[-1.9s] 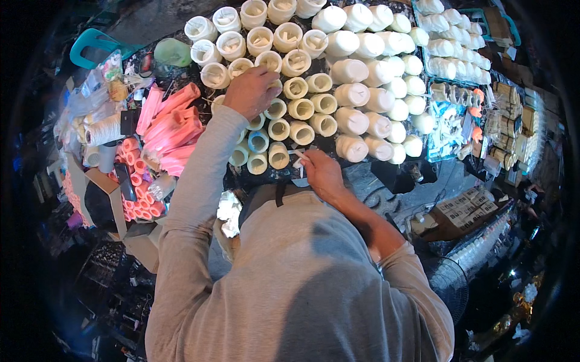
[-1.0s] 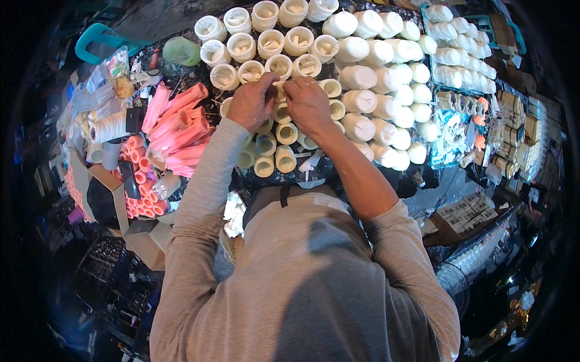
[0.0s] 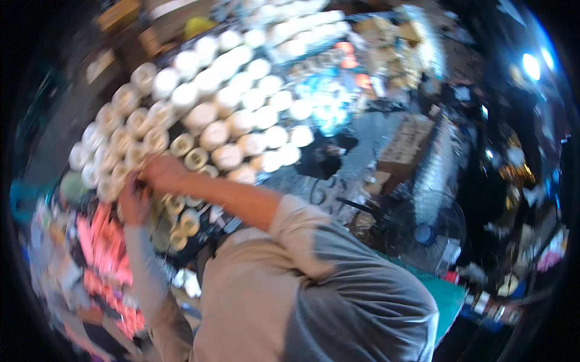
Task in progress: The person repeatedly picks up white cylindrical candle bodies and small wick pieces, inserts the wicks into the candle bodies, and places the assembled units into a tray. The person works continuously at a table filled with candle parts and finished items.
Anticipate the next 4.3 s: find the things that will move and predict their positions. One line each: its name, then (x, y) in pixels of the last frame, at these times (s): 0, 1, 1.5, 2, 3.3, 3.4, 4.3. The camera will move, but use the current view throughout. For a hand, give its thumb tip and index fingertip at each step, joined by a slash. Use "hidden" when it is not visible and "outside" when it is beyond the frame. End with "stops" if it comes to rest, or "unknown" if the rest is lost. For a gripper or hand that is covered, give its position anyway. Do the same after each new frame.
small white wick stick: hidden hidden (219, 221) hidden (217, 187) (210, 172) (186, 146)
left hand: (146, 185)/(139, 170) (219, 256)/(214, 250) (219, 228)/(214, 223) (259, 228)/(255, 222) (197, 220)/(189, 215) (180, 210)/(174, 205) (169, 173)/(167, 173)
right hand: (156, 185)/(153, 178) (227, 209)/(219, 202) (227, 220)/(224, 211) (267, 233)/(263, 225) (221, 185)/(220, 180) (217, 169)/(217, 162) (186, 151)/(184, 145)

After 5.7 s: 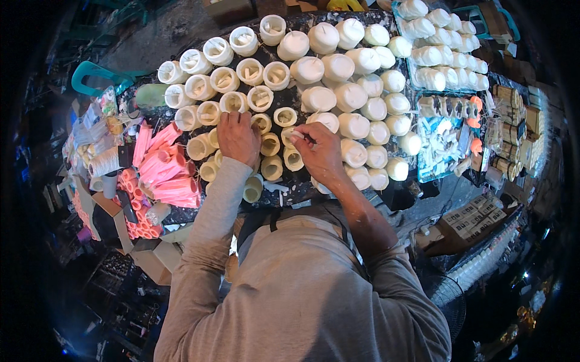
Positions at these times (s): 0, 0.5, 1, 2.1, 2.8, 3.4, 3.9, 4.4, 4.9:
cream hollow cylindrical candle body: (285, 117) (285, 117) (285, 117) (285, 117) (285, 117) (262, 126) (239, 167) (172, 262) (180, 257)
small white wick stick: (297, 135) (300, 136) (297, 135) hidden hidden hidden hidden outside hidden
left hand: (253, 126)/(249, 123) (248, 127)/(250, 120) (255, 133)/(254, 124) (259, 137)/(256, 126) (258, 132)/(254, 123) (252, 138)/(248, 127) (207, 146)/(234, 127) (103, 255)/(125, 234) (127, 244)/(147, 230)
right hand: (292, 139)/(295, 131) (298, 140)/(301, 131) (295, 121)/(289, 119) (267, 126)/(270, 123) (261, 127)/(265, 124) (267, 124)/(273, 122) (247, 172)/(250, 158) (270, 361)/outside (234, 324)/(234, 312)

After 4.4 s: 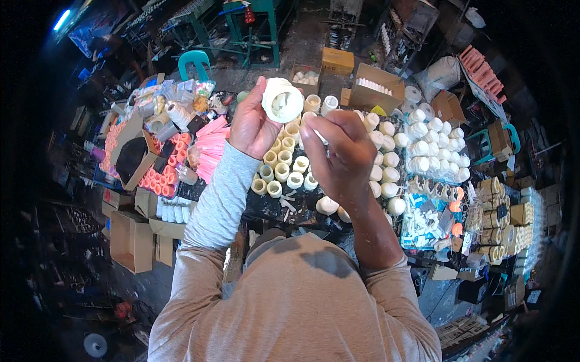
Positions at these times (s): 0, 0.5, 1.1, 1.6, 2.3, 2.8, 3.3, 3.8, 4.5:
cream hollow cylindrical candle body: (282, 100) (269, 104) (254, 94) (252, 83) (242, 48) (236, 50) (253, 87) (267, 79) (245, 87)
left hand: (256, 79)/(279, 81) (262, 89)/(281, 89) (241, 73)/(261, 78) (238, 66)/(260, 69) (225, 39)/(250, 32) (223, 38)/(229, 29) (233, 71)/(257, 72) (245, 64)/(274, 63) (237, 77)/(261, 77)
right hand: (305, 129)/(308, 117) (290, 125)/(293, 124) (276, 128)/(264, 123) (269, 123)/(259, 110) (267, 71)/(271, 73) (246, 75)/(242, 67) (261, 130)/(258, 113) (281, 103)/(281, 95) (271, 105)/(276, 105)

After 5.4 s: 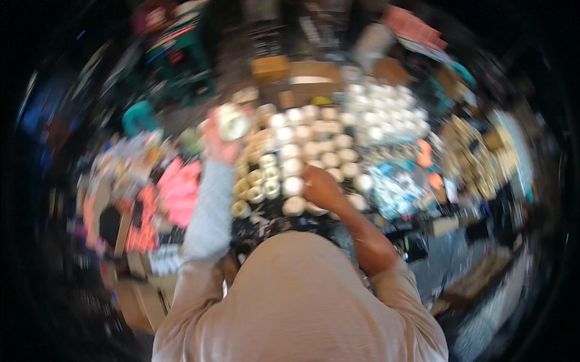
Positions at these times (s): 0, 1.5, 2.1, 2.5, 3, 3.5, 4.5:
cream hollow cylindrical candle body: (232, 122) (238, 121) (249, 130) (266, 172) (255, 161) (258, 167) (268, 163)
small white wick stick: hidden (241, 121) (252, 131) hidden hidden hidden hidden
left hand: (210, 111)/(225, 105) (217, 113)/(236, 106) (231, 119)/(251, 113) (251, 164)/(267, 159) (241, 175)/(254, 178) (234, 193)/(242, 195) (262, 238)/(255, 232)
right hand: (299, 187)/(299, 180) (259, 130)/(244, 130) (254, 156)/(253, 129) (274, 168)/(269, 162) (263, 152)/(259, 150) (262, 159)/(263, 159) (266, 221)/(268, 219)

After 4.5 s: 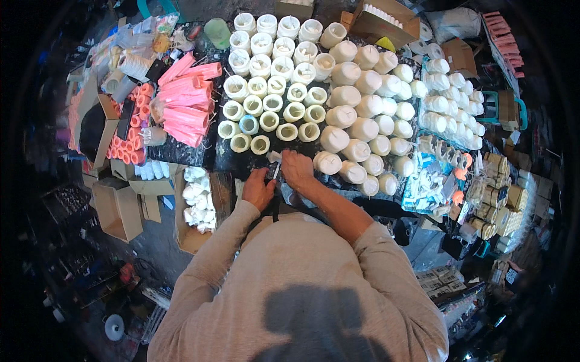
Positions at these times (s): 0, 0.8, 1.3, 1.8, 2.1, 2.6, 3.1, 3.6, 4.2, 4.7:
small white wick stick: (276, 170) (301, 169) (314, 142) (322, 148) (329, 112) hidden hidden hidden hidden hidden
short white wick piece: hidden hidden hidden (296, 123) (279, 101) (292, 117) (311, 119) hidden hidden hidden
left hand: (273, 181)/(267, 170) (293, 167)/(290, 165) (303, 135)/(302, 120) (293, 122)/(293, 120) (287, 102)/(288, 102) (297, 122)/(299, 113) (314, 124)/(316, 111) (300, 101)/(307, 93) (303, 102)/(310, 97) (307, 97)/(313, 93)
right hand: (284, 161)/(287, 158) (306, 169)/(302, 165) (312, 149)/(310, 150) (311, 146)/(310, 145) (327, 116)/(327, 112) (317, 128)/(321, 119) (305, 134)/(307, 118) (318, 115)/(323, 104) (321, 122)/(323, 118) (319, 106)/(320, 101)

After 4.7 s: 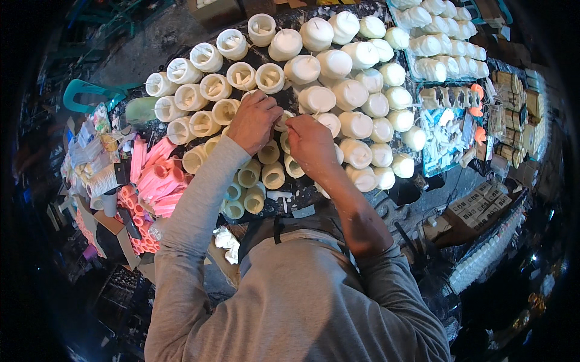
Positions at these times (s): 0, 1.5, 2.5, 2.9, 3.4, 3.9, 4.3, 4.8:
bunch of white wick pieces: hidden hidden hidden hidden (410, 183) (415, 177) (424, 170) (421, 178)
left hand: (272, 123)/(277, 116) (284, 155)/(281, 149) (331, 186)/(332, 179) (414, 191)/(414, 184) (417, 170)/(415, 171) (423, 162)/(421, 164) (430, 157)/(428, 159) (429, 175)/(427, 170)
right hand: (291, 132)/(289, 125) (295, 155)/(302, 151) (423, 148)/(433, 142) (432, 162)/(434, 155) (421, 154)/(430, 153) (428, 156)/(427, 151) (448, 153)/(447, 149) (452, 146)/(452, 144)

